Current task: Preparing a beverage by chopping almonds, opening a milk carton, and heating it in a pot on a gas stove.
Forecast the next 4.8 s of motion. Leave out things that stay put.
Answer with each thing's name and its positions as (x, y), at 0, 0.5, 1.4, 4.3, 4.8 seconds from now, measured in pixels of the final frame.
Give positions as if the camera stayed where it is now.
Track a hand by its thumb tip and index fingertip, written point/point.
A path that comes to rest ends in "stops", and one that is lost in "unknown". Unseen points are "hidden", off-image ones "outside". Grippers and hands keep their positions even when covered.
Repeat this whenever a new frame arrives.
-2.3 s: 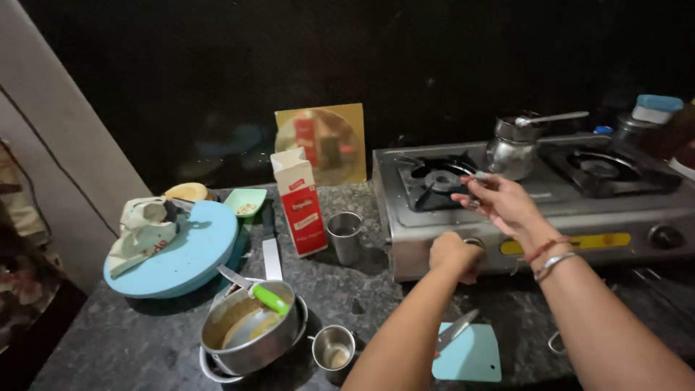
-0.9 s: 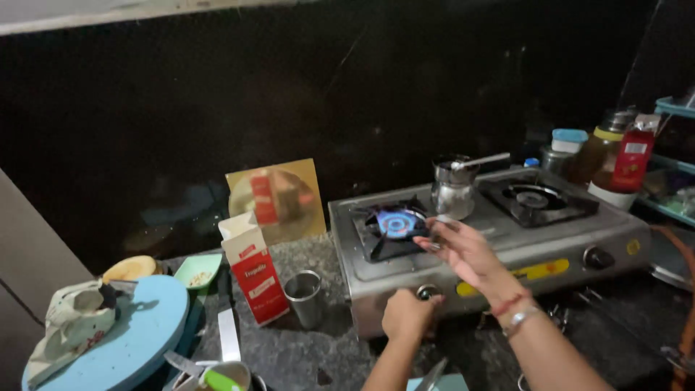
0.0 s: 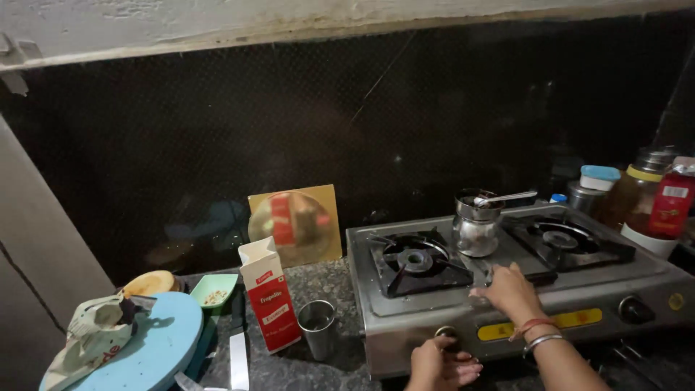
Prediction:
small round steel pot: (477, 225) (477, 225) (477, 225) (429, 233) (428, 236)
metal gas lighter: (488, 279) (475, 288) (477, 279) hidden hidden
left hand: (450, 338)/(463, 354) (452, 339)/(438, 340) (453, 343)/(443, 338) (461, 356)/(439, 366) (466, 356)/(444, 363)
right hand: (471, 291)/(494, 272) (466, 296)/(483, 280) (469, 287)/(489, 275) (422, 232)/(463, 194) (418, 236)/(456, 198)

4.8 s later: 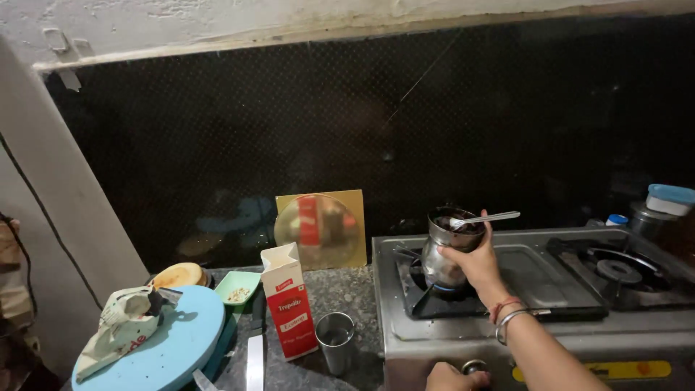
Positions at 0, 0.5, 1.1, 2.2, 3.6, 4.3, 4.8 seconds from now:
red and white whip topping carton: (290, 304) (290, 304) (290, 304) (268, 287) (555, 224) (563, 222) (555, 213)
left hand: (485, 381)/(460, 384) (484, 376)/outside (376, 265)/(373, 268) (261, 307)/(262, 286) (436, 194)/(408, 188) (420, 197)/(407, 204) (417, 197)/(407, 207)
right hand: (440, 249)/(486, 211) (436, 252)/(483, 214) (457, 263)/(485, 239) (280, 314)/(296, 266) (526, 206)/(510, 198) (524, 218)/(509, 213) (523, 214)/(502, 213)

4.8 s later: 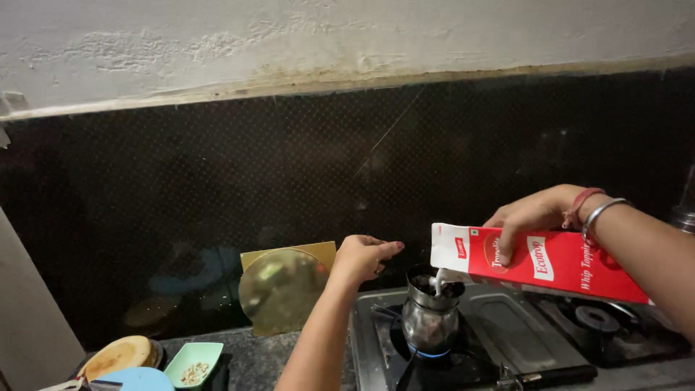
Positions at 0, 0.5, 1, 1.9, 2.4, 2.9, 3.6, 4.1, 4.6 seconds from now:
red and white whip topping carton: (538, 262) (533, 247) (538, 250) (489, 236) (377, 231) (301, 272) (291, 331) (276, 344) (276, 344)
steel spoon: (452, 279) (452, 279) (452, 279) (452, 279) (452, 279) (452, 279) (471, 276) (450, 254) (466, 256)
left hand: (399, 244)/(389, 253) (400, 245)/(387, 252) (400, 248)/(391, 256) (452, 225)/(424, 220) (392, 244)/(369, 216) (322, 289)/(288, 265) (310, 342)/(269, 329) (369, 258)/(351, 241) (413, 281)/(413, 278)
right hand: (505, 261)/(483, 257) (498, 249)/(480, 243) (498, 241)/(483, 238) (481, 210)/(472, 190) (381, 211)/(387, 181) (397, 211)/(402, 197) (496, 273)/(498, 276) (463, 234)/(458, 235) (484, 241)/(476, 241)

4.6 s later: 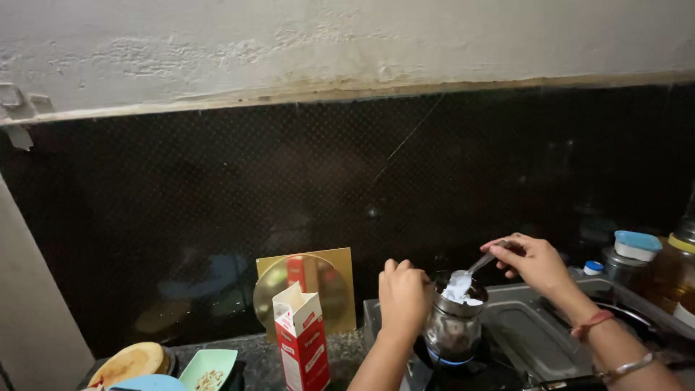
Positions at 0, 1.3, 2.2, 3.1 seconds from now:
steel spoon: (481, 262) (485, 276) (481, 289) (482, 295)
left hand: (428, 286)/(428, 283) (415, 288)/(414, 288) (425, 292)/(406, 297) (424, 303)/(414, 316)
right hand: (495, 248)/(487, 248) (502, 264)/(493, 264) (495, 279)/(486, 277) (498, 288)/(489, 286)

